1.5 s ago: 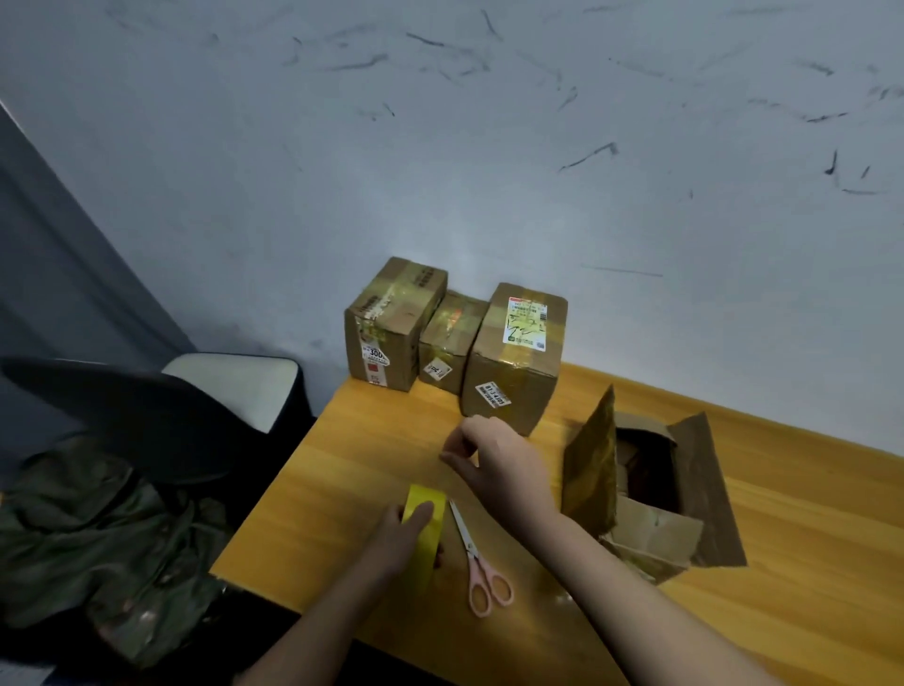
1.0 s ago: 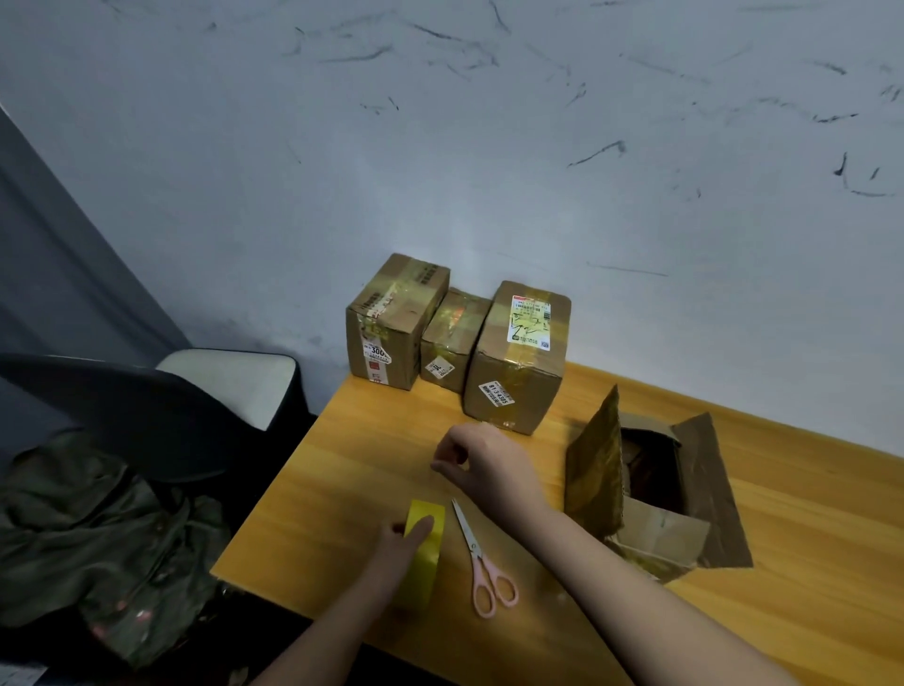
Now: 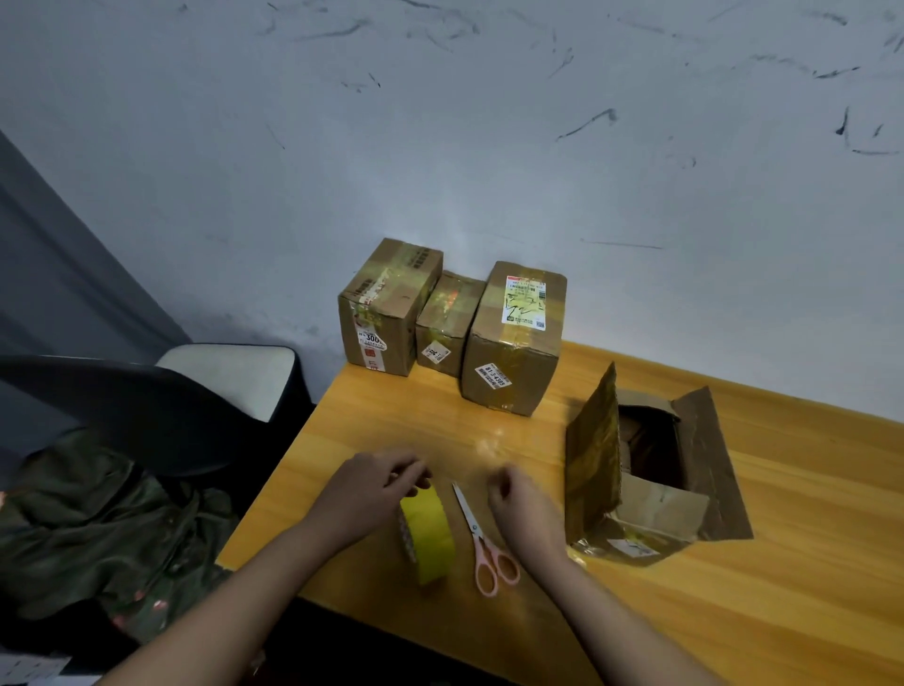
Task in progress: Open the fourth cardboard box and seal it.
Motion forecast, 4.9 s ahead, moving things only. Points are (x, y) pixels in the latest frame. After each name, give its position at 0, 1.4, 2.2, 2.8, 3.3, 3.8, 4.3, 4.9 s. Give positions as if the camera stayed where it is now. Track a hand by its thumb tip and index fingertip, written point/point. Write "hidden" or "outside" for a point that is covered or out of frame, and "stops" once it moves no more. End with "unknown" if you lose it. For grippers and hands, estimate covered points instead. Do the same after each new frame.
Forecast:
yellow tape roll: (425, 535) (409, 517) (410, 515) (410, 515) (410, 515) (415, 512) (388, 499) (397, 508)
pink-handled scissors: (480, 542) (466, 511) (462, 499) (478, 452) (486, 519) stops
left hand: (423, 461)/(431, 472) (413, 443)/(420, 465) (384, 426)/(392, 409) (416, 521)/(369, 441) (413, 514)/(377, 431) (427, 510)/(390, 424) (385, 447)/(353, 405) (487, 385)/(500, 449)
right hand: (493, 479)/(493, 477) (473, 557)/(502, 510) (476, 506)/(498, 488) (469, 481)/(496, 471) (497, 527)/(499, 495) (421, 501)/(425, 506) (422, 508)/(412, 512) (556, 414)/(537, 431)

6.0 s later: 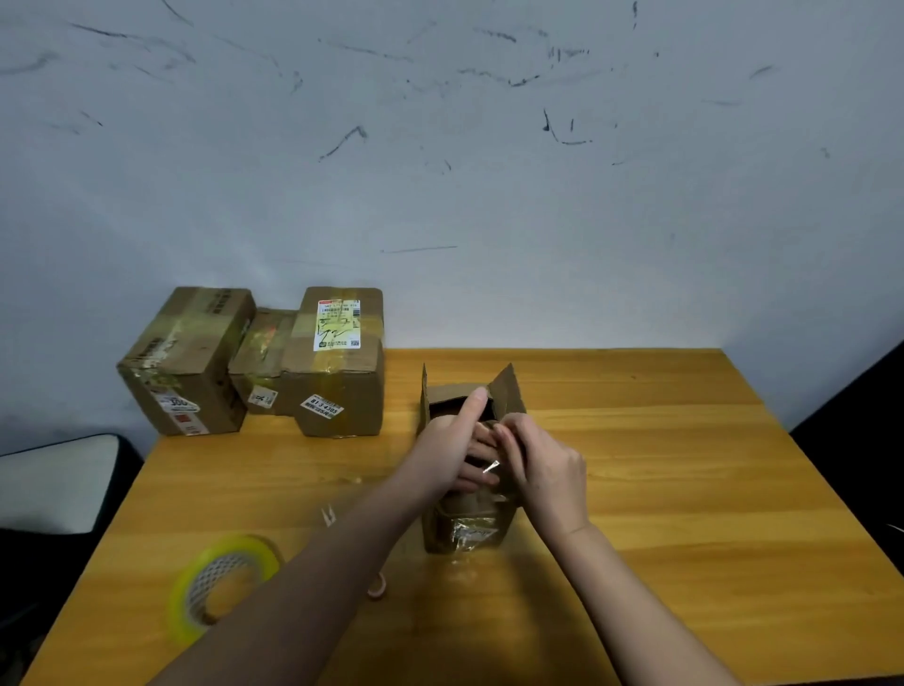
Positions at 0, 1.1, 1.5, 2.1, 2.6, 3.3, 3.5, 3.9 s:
left hand: (484, 388)/(503, 442) (468, 464)/(485, 458) (475, 462)/(492, 458) (489, 462)/(492, 457) (485, 457)/(487, 456) stops
right hand: (501, 424)/(506, 427) (504, 480)/(498, 441) (518, 482)/(511, 441) (517, 483)/(512, 447) (492, 491)/(494, 446) (496, 497)/(500, 460) (492, 506)/(491, 464) (485, 497)/(489, 456)

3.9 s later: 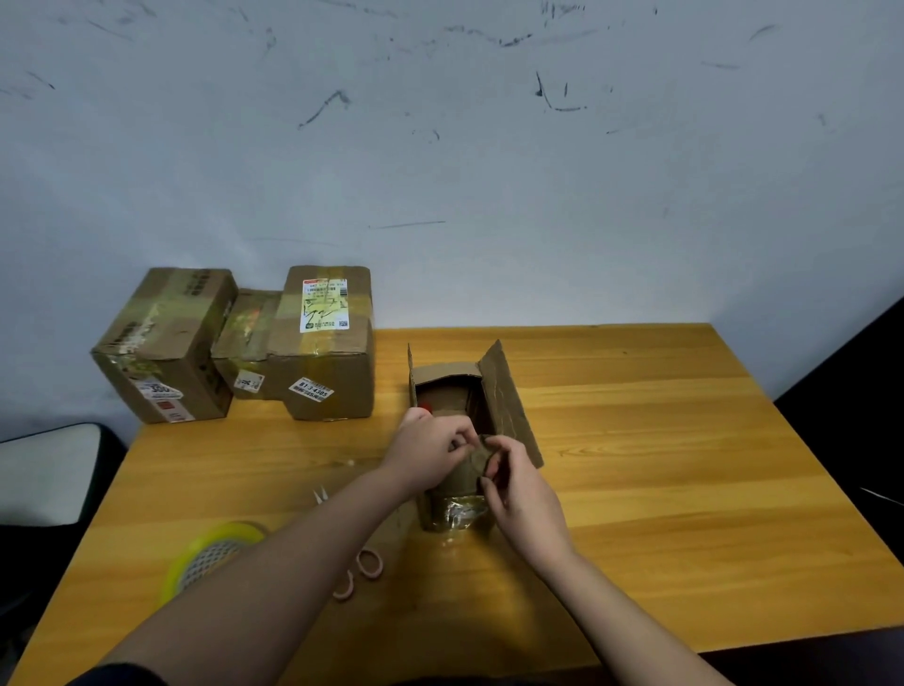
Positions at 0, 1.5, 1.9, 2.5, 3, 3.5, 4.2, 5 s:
left hand: (478, 436)/(481, 436) (479, 435)/(482, 435) (474, 432)/(483, 436) (475, 449)/(486, 438) (481, 449)/(489, 441) (476, 449)/(488, 412) (475, 451)/(487, 411) (482, 448)/(486, 430)
right hand: (481, 476)/(485, 435) (469, 476)/(482, 426) (473, 473)/(482, 426) (471, 474)/(483, 430) (478, 476)/(490, 427) (479, 451)/(485, 425) (475, 486)/(496, 398) (495, 482)/(493, 393)

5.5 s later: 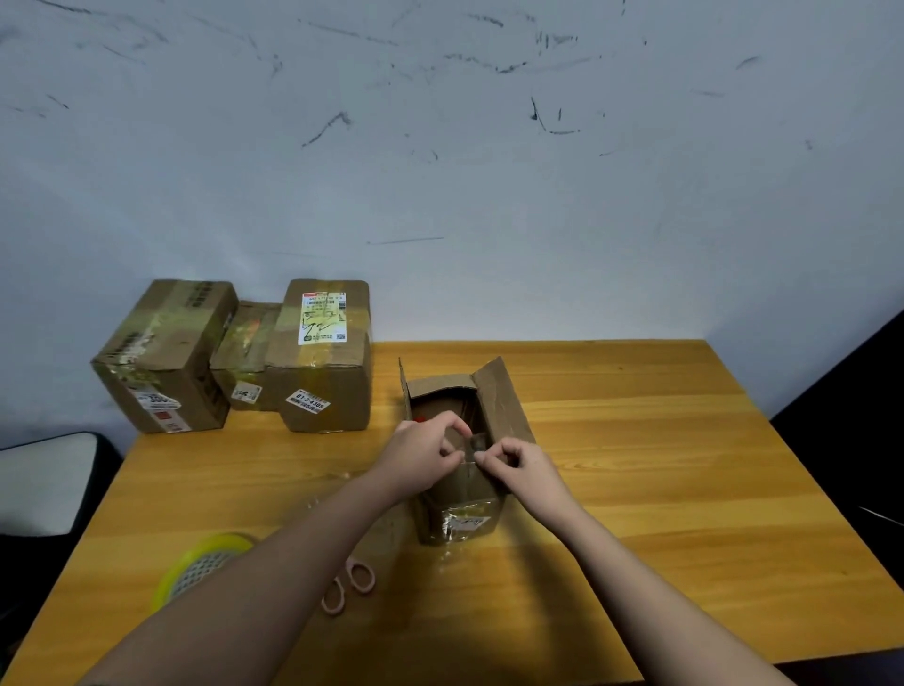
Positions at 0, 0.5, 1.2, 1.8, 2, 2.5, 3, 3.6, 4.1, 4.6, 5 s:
left hand: (467, 448)/(473, 430) (468, 449)/(474, 408) (474, 465)/(468, 459) (466, 476)/(452, 484) (463, 479)/(449, 484) (454, 487)/(445, 478) (449, 488)/(451, 469) (429, 527)/(434, 496) (436, 454)/(412, 402) (459, 459)/(437, 406) (462, 465)/(449, 416)
right hand: (472, 455)/(482, 469) (477, 456)/(492, 467) (478, 446)/(492, 452) (478, 482)/(489, 488) (471, 482)/(483, 491) (468, 494)/(480, 492) (470, 498)/(475, 490) (463, 449)/(476, 389) (489, 422)/(491, 404) (466, 434)/(474, 407) (473, 431)/(474, 404)

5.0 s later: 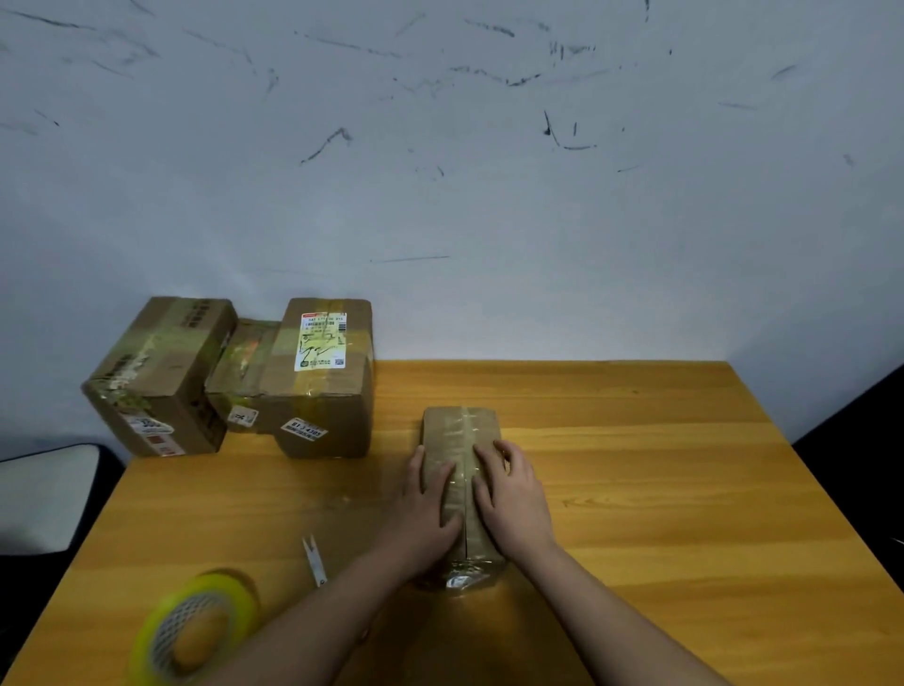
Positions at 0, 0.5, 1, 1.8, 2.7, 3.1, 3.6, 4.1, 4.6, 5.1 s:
yellow tape roll: (195, 632) (195, 632) (195, 632) (204, 627) (357, 547) (377, 538) (396, 518) (404, 503) (398, 505) (402, 477)
left hand: (464, 508)/(451, 452) (467, 491)/(453, 439) (457, 507)/(442, 456) (225, 658)/(223, 620) (372, 612)/(375, 545) (404, 589)/(400, 537) (415, 557)/(412, 506) (438, 538)/(410, 476) (429, 551)/(408, 487) (434, 525)/(401, 479)
right hand: (476, 471)/(478, 439) (461, 455)/(469, 416) (447, 461)/(458, 421) (296, 568)/(295, 549) (378, 507)/(381, 496) (417, 481)/(418, 487) (427, 483)/(423, 473) (441, 462)/(443, 456) (443, 465)/(443, 470) (441, 463)/(435, 453)

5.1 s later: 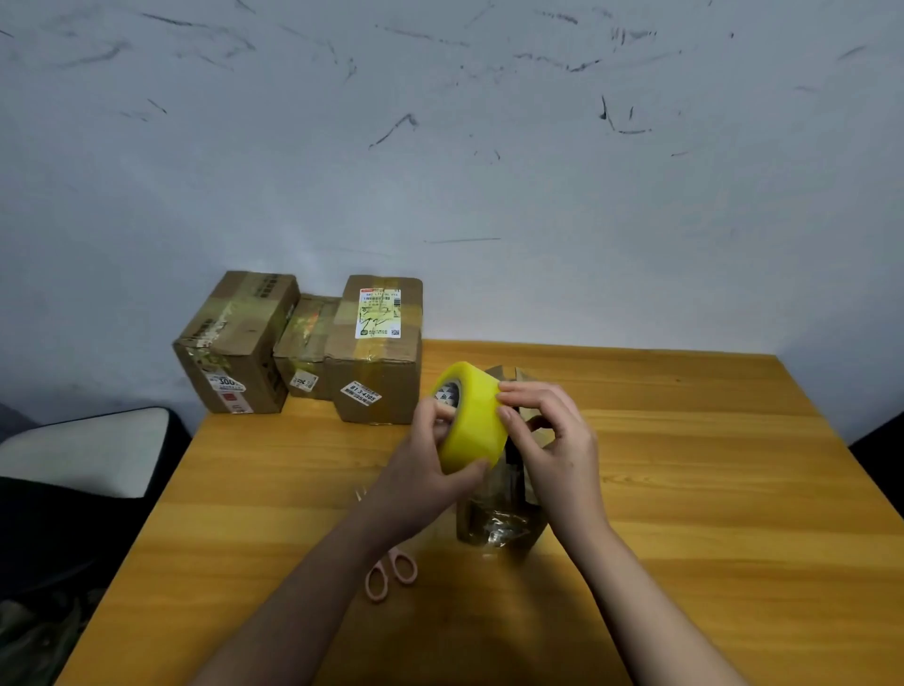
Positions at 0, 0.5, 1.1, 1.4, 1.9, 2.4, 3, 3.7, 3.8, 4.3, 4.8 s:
yellow tape roll: (466, 419) (463, 411) (457, 405) (458, 410) (470, 424) (480, 446) (481, 430) (448, 463) (450, 460) (520, 467) (517, 468)
left hand: (495, 461)/(465, 420) (455, 383)/(463, 390) (461, 395)/(462, 385) (485, 419)/(460, 387) (505, 429)/(471, 396) (513, 460)/(478, 432) (500, 392)/(508, 420) (479, 430)/(474, 443) (478, 423)/(482, 441) (532, 409)/(540, 437) (523, 417)/(535, 445)
right hand: (502, 408)/(497, 398) (475, 419)/(489, 381) (479, 412)/(486, 400) (490, 396)/(494, 396) (497, 392)/(500, 394) (503, 394)/(523, 369) (513, 344)/(547, 340) (546, 292)/(587, 289) (538, 272)/(582, 266) (544, 317)/(571, 310) (512, 362)/(528, 355)

